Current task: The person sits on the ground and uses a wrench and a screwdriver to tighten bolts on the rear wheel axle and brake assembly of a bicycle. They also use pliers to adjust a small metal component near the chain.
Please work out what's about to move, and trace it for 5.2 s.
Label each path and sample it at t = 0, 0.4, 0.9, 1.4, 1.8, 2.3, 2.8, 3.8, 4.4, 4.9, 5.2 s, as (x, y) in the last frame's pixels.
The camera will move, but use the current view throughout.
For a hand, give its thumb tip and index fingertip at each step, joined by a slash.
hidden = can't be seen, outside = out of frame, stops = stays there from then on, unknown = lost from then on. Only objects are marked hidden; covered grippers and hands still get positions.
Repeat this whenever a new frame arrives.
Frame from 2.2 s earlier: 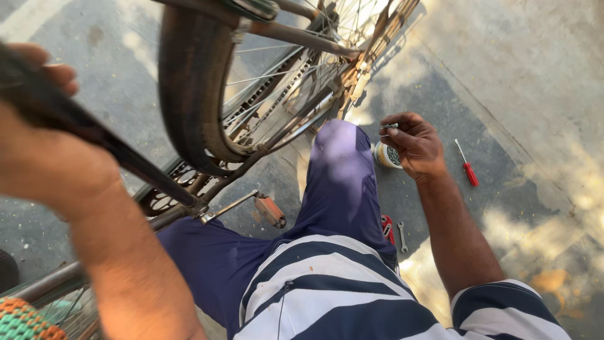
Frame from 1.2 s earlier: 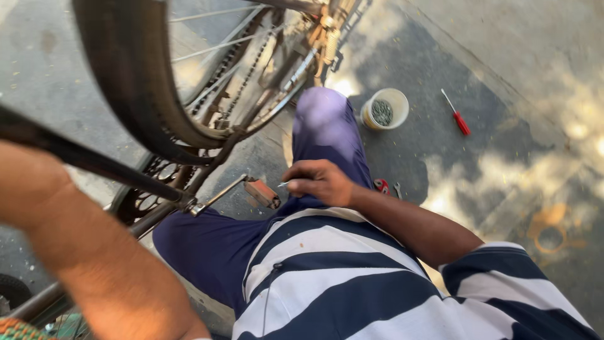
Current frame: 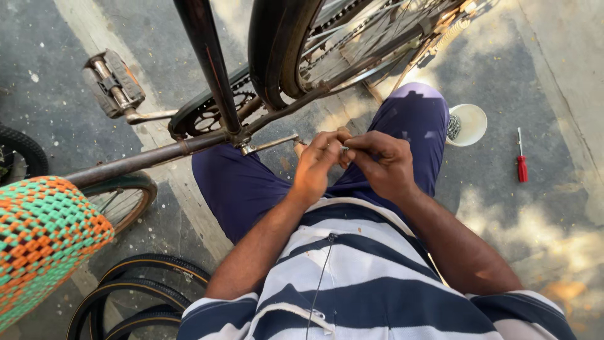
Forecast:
rusty flat metal bracket: (343, 135) (345, 134) (345, 139) (342, 134) (342, 140) (343, 145) (343, 142) (345, 137) (351, 135) (353, 141) (347, 148)
small silver bolt: (344, 148) (342, 149) (338, 149) (334, 149) hidden hidden hidden (360, 139) (356, 152) stops
left hand: (332, 141)/(346, 141) (337, 141)/(348, 143) (332, 147)/(349, 146) (327, 137)/(348, 139) (333, 142)/(347, 147) (337, 148)/(349, 147) (337, 145)/(345, 150) (330, 134)/(341, 148) (331, 143)/(346, 146) (337, 147)/(350, 151) (336, 153)/(350, 156)
right hand: (348, 155)/(347, 148) (347, 157)/(346, 150) (345, 161)/(343, 154) (342, 155)/(340, 149) (339, 161)/(334, 158) (342, 167)/(340, 162) (344, 168)/(334, 162) (365, 155)/(366, 148) (363, 154)/(362, 148) (359, 154)/(359, 129) (357, 159)/(351, 141)

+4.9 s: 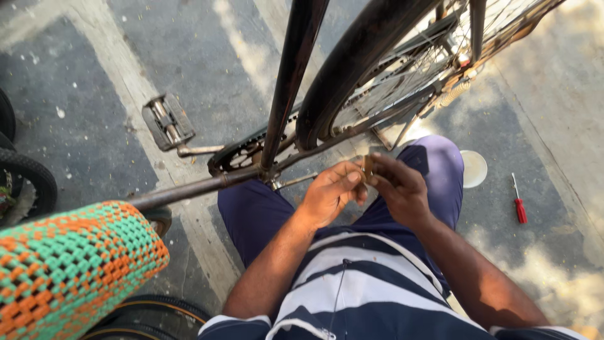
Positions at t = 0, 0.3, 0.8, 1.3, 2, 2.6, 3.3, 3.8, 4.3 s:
rusty flat metal bracket: (368, 167) (365, 173) (365, 165) (361, 164) (411, 53) hidden hidden hidden hidden
small silver bolt: (370, 177) (371, 176) (371, 164) (361, 157) hidden hidden hidden hidden hidden
left hand: (353, 172)/(364, 177) (355, 178)/(366, 181) (354, 172)/(358, 169) (354, 164)/(359, 166) (345, 31)/(283, 14) (334, 37)/(301, 52) (329, 46)/(296, 61) (332, 44)/(296, 60) (325, 47)/(294, 63)
right hand: (373, 179)/(374, 156) (374, 184)/(370, 167) (377, 172)/(373, 155) (367, 178)/(371, 161) (425, 49)/(417, 41) (415, 44)/(418, 38) (401, 59)/(410, 47) (393, 54)/(405, 49) (394, 52)/(398, 43)

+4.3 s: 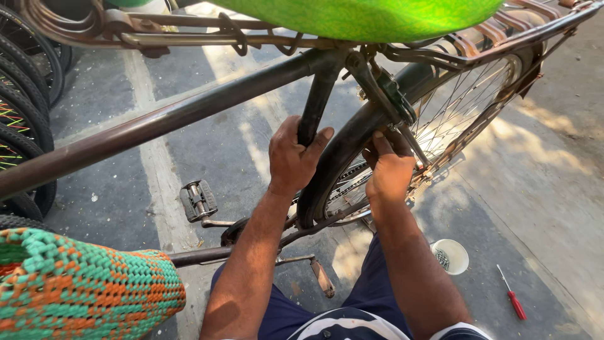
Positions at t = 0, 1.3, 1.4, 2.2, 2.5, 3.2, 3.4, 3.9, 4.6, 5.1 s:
left hand: (331, 129)/(310, 139) (321, 132)/(302, 139) (320, 132)/(302, 139) (314, 134)/(298, 139) (309, 137)/(294, 142) (308, 137)/(292, 141) (306, 137)/(292, 140) (306, 136)/(291, 138) (376, 132)/(360, 104) (381, 131)/(362, 99)
right hand: (379, 133)/(382, 127) (397, 153)/(380, 119) (395, 155)/(378, 118) (404, 139)/(380, 121) (408, 132)/(384, 127) (405, 142)/(380, 126) (396, 133)/(378, 126) (381, 130)/(377, 119) (403, 149)/(376, 119) (395, 136)/(384, 120)

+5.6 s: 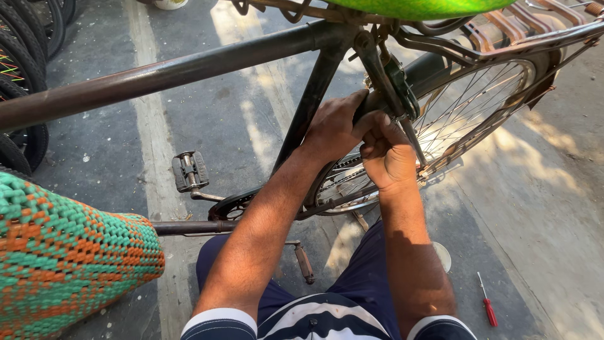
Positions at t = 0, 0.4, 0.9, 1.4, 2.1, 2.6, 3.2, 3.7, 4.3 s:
left hand: (381, 114)/(371, 97) (357, 134)/(350, 108) (304, 220)/(306, 215) (313, 204)/(310, 203) (310, 210)/(310, 204) (299, 112)/(279, 108) (282, 122)/(262, 131) (276, 129)/(255, 136) (294, 120)/(284, 126)
right hand: (384, 120)/(375, 115) (347, 153)/(336, 149) (300, 198)/(299, 187) (315, 202)/(310, 190) (364, 187)/(364, 182) (419, 194)/(421, 191) (353, 219)/(355, 204) (352, 223)/(351, 213) (310, 204)/(304, 189)

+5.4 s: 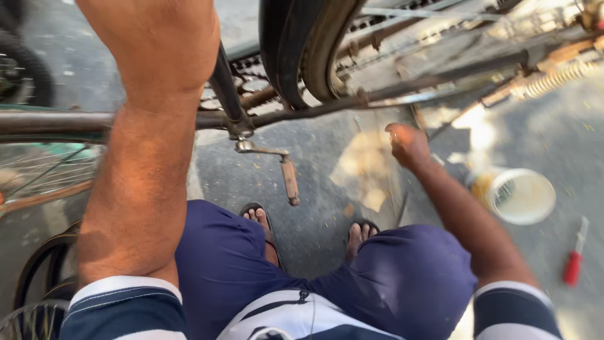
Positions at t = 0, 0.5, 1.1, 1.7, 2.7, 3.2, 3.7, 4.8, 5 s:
rusty flat metal bracket: hidden hidden hidden hidden hidden (395, 152) (371, 160) (324, 178) (325, 172)
red pliers with black grips: (439, 273) (439, 273) (439, 273) (439, 273) (439, 273) (439, 273) (439, 273) (439, 273) (484, 301)
left hand: outside outside outside outside (194, 43)/(194, 50) (395, 169)/(388, 160) (372, 159)/(372, 157) (322, 179)/(322, 172) (324, 176)/(318, 168)
right hand: (394, 137)/(390, 132) (342, 151)/(346, 128) (329, 135)/(337, 116) (335, 139)/(335, 105) (403, 140)/(404, 133) (393, 156)/(392, 155) (398, 193)/(393, 184) (496, 306)/(503, 305) (465, 298)/(472, 297)

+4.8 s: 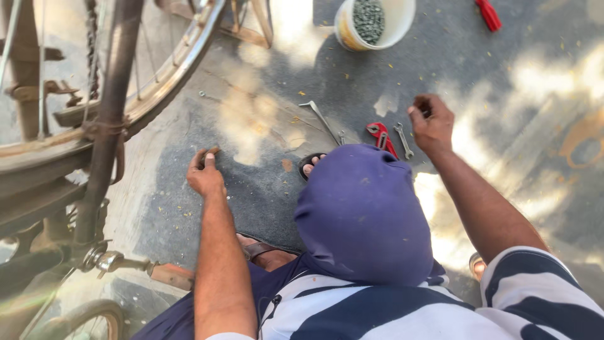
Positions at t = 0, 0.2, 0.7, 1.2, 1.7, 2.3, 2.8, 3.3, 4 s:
rusty flat metal bracket: (211, 151) (207, 146) (228, 114) (226, 117) (229, 120) (231, 123) (225, 120) (230, 124) (249, 136)
red pliers with black grips: (383, 142) (382, 125) (362, 100) (265, 106) (242, 114) (235, 120) (232, 112) (242, 106) (268, 96)
left hand: (210, 153)/(205, 149) (210, 149)/(198, 149) (223, 122)/(218, 115) (231, 132)/(227, 121) (236, 143)/(232, 124) (236, 144)/(230, 126) (233, 146)/(228, 129) (235, 146)/(230, 131) (243, 140)/(236, 125)
right hand: (409, 109)/(414, 102) (384, 127)/(390, 120) (327, 101)/(326, 88) (278, 118)/(276, 108) (265, 119)/(259, 109) (255, 121)/(242, 109) (252, 124)/(240, 109) (263, 114)/(259, 100) (289, 118)/(286, 99)

